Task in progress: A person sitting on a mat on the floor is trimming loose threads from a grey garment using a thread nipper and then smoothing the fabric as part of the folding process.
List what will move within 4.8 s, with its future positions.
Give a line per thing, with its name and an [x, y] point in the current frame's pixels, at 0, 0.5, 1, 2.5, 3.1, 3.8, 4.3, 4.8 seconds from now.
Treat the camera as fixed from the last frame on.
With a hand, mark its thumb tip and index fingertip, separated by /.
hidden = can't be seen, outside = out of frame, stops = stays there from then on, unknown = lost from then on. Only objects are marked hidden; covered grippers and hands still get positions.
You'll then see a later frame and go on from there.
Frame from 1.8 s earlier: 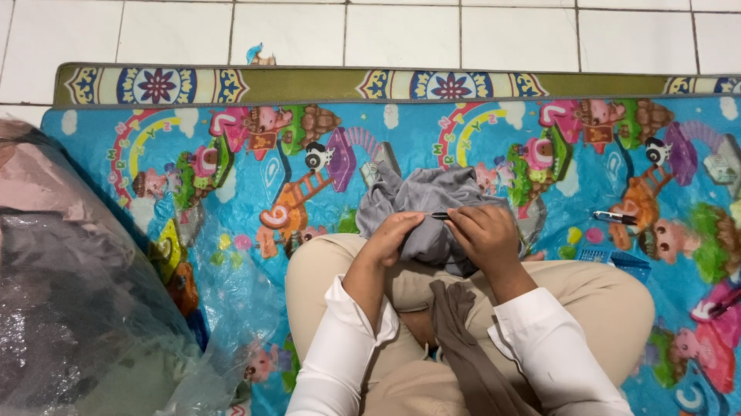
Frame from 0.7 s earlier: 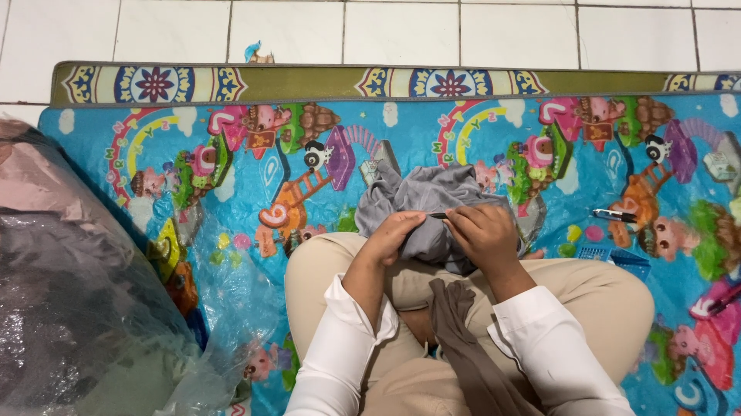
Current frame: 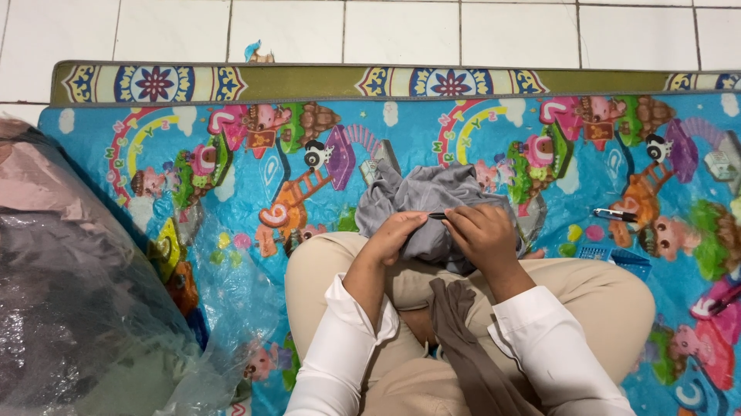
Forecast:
black thread nipper: [439, 216] [439, 215] [439, 216] [471, 211] [444, 214] stops

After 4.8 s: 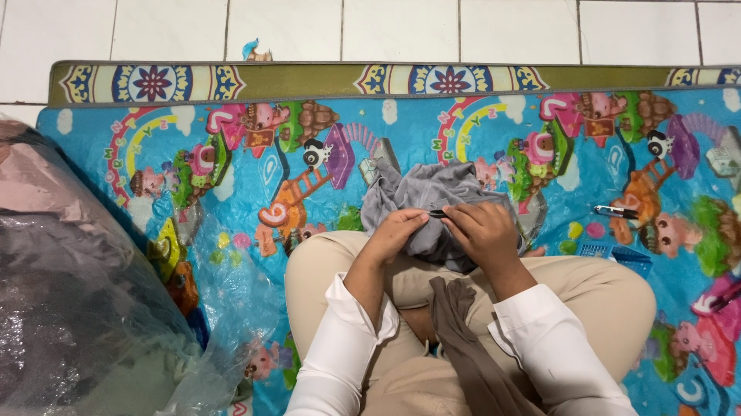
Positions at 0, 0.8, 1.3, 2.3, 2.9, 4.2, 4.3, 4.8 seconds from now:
black thread nipper: [440, 214] [441, 213] [467, 208] [466, 208] [449, 212] [440, 211] stops
right hand: [445, 216]/[447, 209] [447, 216]/[448, 210] [447, 215]/[453, 194] [449, 215]/[456, 199] [446, 219]/[450, 204] [447, 214]/[449, 208] stops

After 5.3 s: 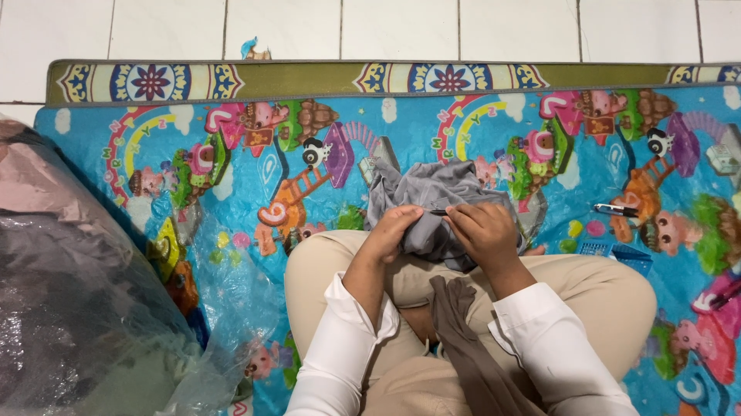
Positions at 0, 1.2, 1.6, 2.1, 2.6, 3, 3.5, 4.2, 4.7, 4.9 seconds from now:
black thread nipper: [440, 211] [440, 210] [440, 210] [440, 210] [440, 210] [440, 209] [439, 209] [439, 211] [467, 209] [458, 214]

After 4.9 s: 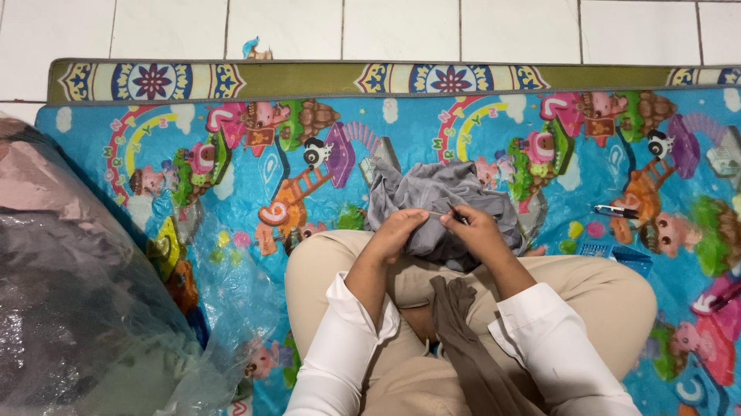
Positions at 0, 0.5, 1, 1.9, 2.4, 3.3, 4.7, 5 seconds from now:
black thread nipper: [459, 215] [471, 210] [450, 212] [443, 210] [442, 211] [440, 213] [459, 213] [475, 203]
right hand: [445, 222]/[448, 221] [456, 210]/[459, 209] [448, 218]/[451, 204] [449, 214]/[451, 207] [449, 213]/[450, 208] [446, 216]/[447, 209] [450, 225]/[451, 223] [459, 210]/[463, 210]

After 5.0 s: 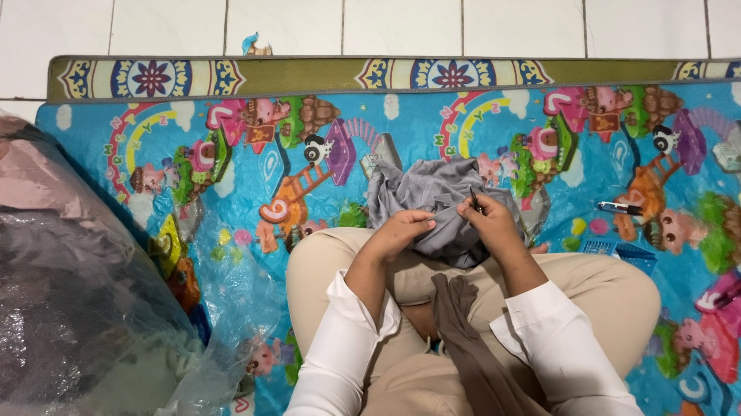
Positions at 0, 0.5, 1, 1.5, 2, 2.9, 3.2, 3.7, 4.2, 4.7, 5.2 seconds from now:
black thread nipper: [476, 202] [464, 209] [448, 210] [443, 209] [444, 210] [443, 209] [443, 211] [442, 210] [473, 205] [470, 210] [464, 206]
right hand: [460, 209]/[464, 209] [452, 218]/[458, 203] [451, 216]/[453, 202] [451, 212]/[454, 205] [452, 211]/[453, 209] [451, 213]/[454, 207] [452, 211]/[453, 208] [451, 210]/[452, 210] [457, 210]/[459, 191] [456, 217]/[459, 219] [456, 216]/[460, 198]

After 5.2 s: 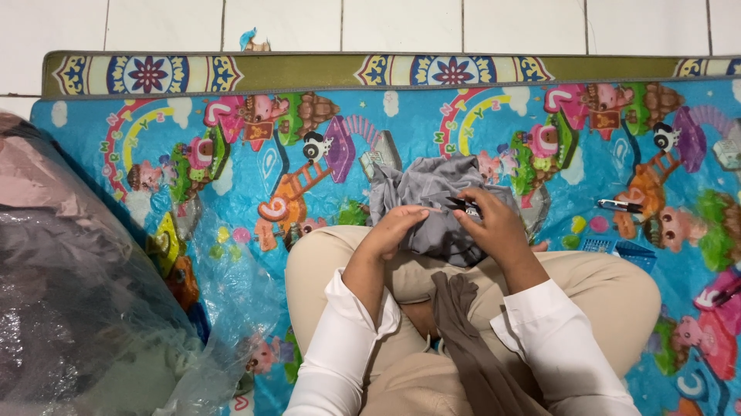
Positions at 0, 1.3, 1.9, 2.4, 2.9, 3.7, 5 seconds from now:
black thread nipper: [465, 206] [447, 207] [445, 208] [444, 210] [444, 210] [442, 211] [473, 207]

